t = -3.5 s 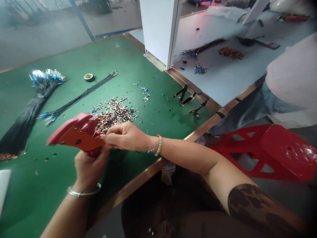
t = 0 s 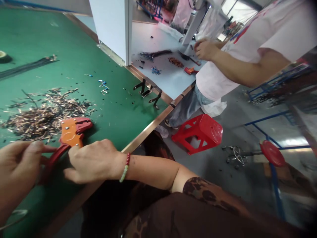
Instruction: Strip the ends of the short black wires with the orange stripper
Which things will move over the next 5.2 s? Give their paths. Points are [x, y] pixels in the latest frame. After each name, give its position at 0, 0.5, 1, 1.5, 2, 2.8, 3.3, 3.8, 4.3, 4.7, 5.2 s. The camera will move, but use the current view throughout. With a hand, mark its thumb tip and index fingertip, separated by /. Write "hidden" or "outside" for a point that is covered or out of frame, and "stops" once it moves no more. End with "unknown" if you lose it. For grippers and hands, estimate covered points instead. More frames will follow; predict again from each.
orange and red wire stripper: [69, 138] [14, 133] outside outside [32, 91] [45, 89] [42, 101] [39, 114] [39, 112] [36, 112] [36, 118]
short black wire with blue tip: hidden hidden hidden outside outside outside outside [16, 147] [21, 145] [17, 143] outside
right hand: [62, 172]/[74, 161] [70, 149]/[54, 148] [15, 170]/outside [26, 130]/[13, 124] [44, 127]/[16, 114] [31, 107]/[40, 105] [29, 121]/[40, 116] [25, 137]/[37, 130] [24, 136]/[38, 129] [24, 134]/[35, 127] [40, 140]/[28, 138]

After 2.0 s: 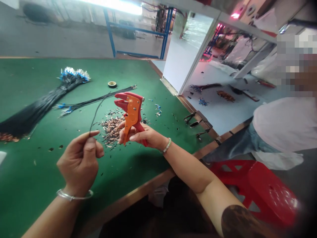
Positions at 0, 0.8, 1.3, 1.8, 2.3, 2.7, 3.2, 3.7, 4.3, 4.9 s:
orange and red wire stripper: [133, 116] [138, 115] [133, 121] [127, 128] [128, 127] [127, 126] [128, 132] [126, 135] [126, 135] [128, 131]
short black wire with blue tip: [92, 126] [101, 141] [99, 143] [107, 143] [109, 143] [110, 142] [83, 143] [86, 146] [86, 149] [85, 143]
left hand: [94, 139]/[98, 131] [105, 142]/[108, 141] [101, 141]/[106, 143] [112, 143]/[115, 137] [111, 143]/[116, 138] [116, 144]/[117, 140] [95, 139]/[97, 137] [100, 139]/[101, 137] [101, 140]/[102, 138] [96, 138]/[101, 133]
right hand: [131, 140]/[121, 127] [131, 126]/[129, 122] [125, 134]/[126, 129] [118, 142]/[120, 137] [118, 141]/[121, 136] [119, 140]/[121, 135] [126, 149]/[118, 143] [123, 152]/[119, 148] [121, 148]/[119, 147] [118, 143]/[123, 144]

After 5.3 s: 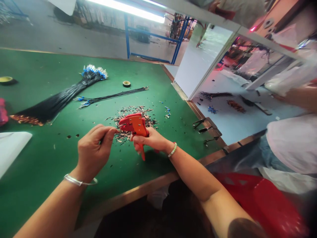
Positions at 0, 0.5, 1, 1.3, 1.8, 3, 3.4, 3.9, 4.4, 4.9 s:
short black wire with blue tip: [104, 136] [106, 136] [106, 135] [105, 134] [104, 133] [98, 133] [98, 133] [97, 131] [99, 137] [104, 134]
left hand: [114, 131]/[116, 132] [116, 133]/[118, 131] [118, 135]/[119, 133] [116, 134]/[117, 133] [115, 133]/[116, 134] [116, 134]/[119, 132] [118, 134]/[119, 133] [114, 133]/[119, 126] [117, 134]/[118, 133] [115, 133]/[117, 131]
right hand: [133, 138]/[135, 141] [140, 139]/[135, 140] [136, 140]/[135, 143] [135, 139]/[136, 142] [132, 139]/[138, 140] [137, 142]/[135, 142] [137, 139]/[135, 143] [133, 140]/[133, 138] [131, 143]/[136, 141] [139, 138]/[135, 138]

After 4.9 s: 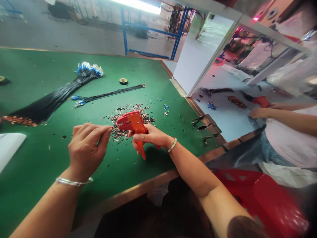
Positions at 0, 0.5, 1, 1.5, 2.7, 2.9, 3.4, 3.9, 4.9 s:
orange and red wire stripper: [138, 127] [138, 128] [137, 127] [144, 118] [135, 150] [135, 150] [135, 150] [135, 150] [133, 123]
short black wire with blue tip: [98, 134] [100, 135] [99, 133] [96, 133] [123, 137] [124, 137] [121, 136] [99, 131] [96, 133]
left hand: [110, 132]/[112, 130] [113, 134]/[114, 132] [109, 131]/[112, 128] [105, 130]/[106, 128] [126, 140]/[127, 140] [125, 142]/[127, 141] [123, 139]/[124, 136] [107, 130]/[108, 126] [105, 131]/[106, 125]
right hand: [134, 138]/[131, 137] [131, 139]/[130, 138] [128, 140]/[133, 136] [139, 124]/[135, 125] [136, 125]/[139, 133] [144, 119]/[147, 126] [133, 127]/[134, 135] [142, 156]/[140, 141] [141, 136]/[128, 130]

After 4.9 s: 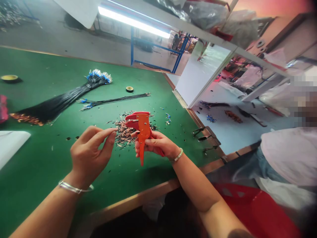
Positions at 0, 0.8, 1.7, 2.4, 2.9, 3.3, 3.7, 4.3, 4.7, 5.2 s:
orange and red wire stripper: [143, 130] [142, 137] [144, 132] [143, 134] [143, 136] [142, 135] [141, 132] [137, 163] stops
short black wire with blue tip: [106, 137] [107, 142] [107, 137] [108, 138] [109, 140] [108, 140] [109, 140] [106, 136] [130, 142] [132, 142]
left hand: [114, 135]/[116, 130] [120, 138]/[121, 138] [113, 135]/[118, 133] [117, 136]/[118, 135] [120, 137]/[120, 137] [119, 137]/[118, 137] [118, 137]/[118, 138] [114, 135]/[117, 133] [131, 145]/[133, 143] [135, 146]/[138, 143]
right hand: [148, 143]/[134, 137] [147, 152]/[133, 148] [141, 144]/[139, 147] [147, 145]/[137, 147] [147, 144]/[137, 150] [142, 144]/[135, 149] [140, 143]/[137, 146] [142, 170]/[143, 159] [140, 141]/[141, 146] [143, 135]/[147, 145]

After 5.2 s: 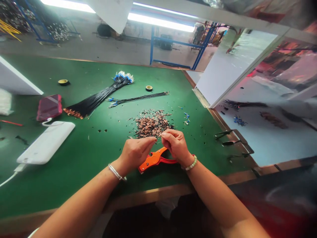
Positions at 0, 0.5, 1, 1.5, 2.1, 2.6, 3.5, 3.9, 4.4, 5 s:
orange and red wire stripper: [155, 158] [155, 158] [155, 158] [155, 158] [155, 158] [155, 158] [167, 125] [154, 128] [152, 131] [152, 130]
short black wire with blue tip: [151, 139] [153, 139] [139, 137] [149, 140] [145, 141] [139, 138] [132, 133] [134, 135] [140, 138] [140, 138]
left hand: [154, 143]/[157, 141] [154, 144]/[157, 142] [143, 138]/[145, 135] [149, 144]/[151, 141] [149, 142]/[150, 140] [144, 137]/[145, 134] [138, 132]/[139, 129] [138, 133]/[140, 130] [144, 138]/[144, 136] [143, 137]/[145, 135]
right hand: [162, 133]/[165, 144] [162, 133]/[166, 144] [176, 120]/[175, 126] [156, 140]/[157, 144] [177, 120]/[178, 129] [164, 130]/[164, 125] [166, 138]/[158, 133] [153, 145]/[147, 135] [151, 148]/[146, 140] [149, 143]/[151, 144]

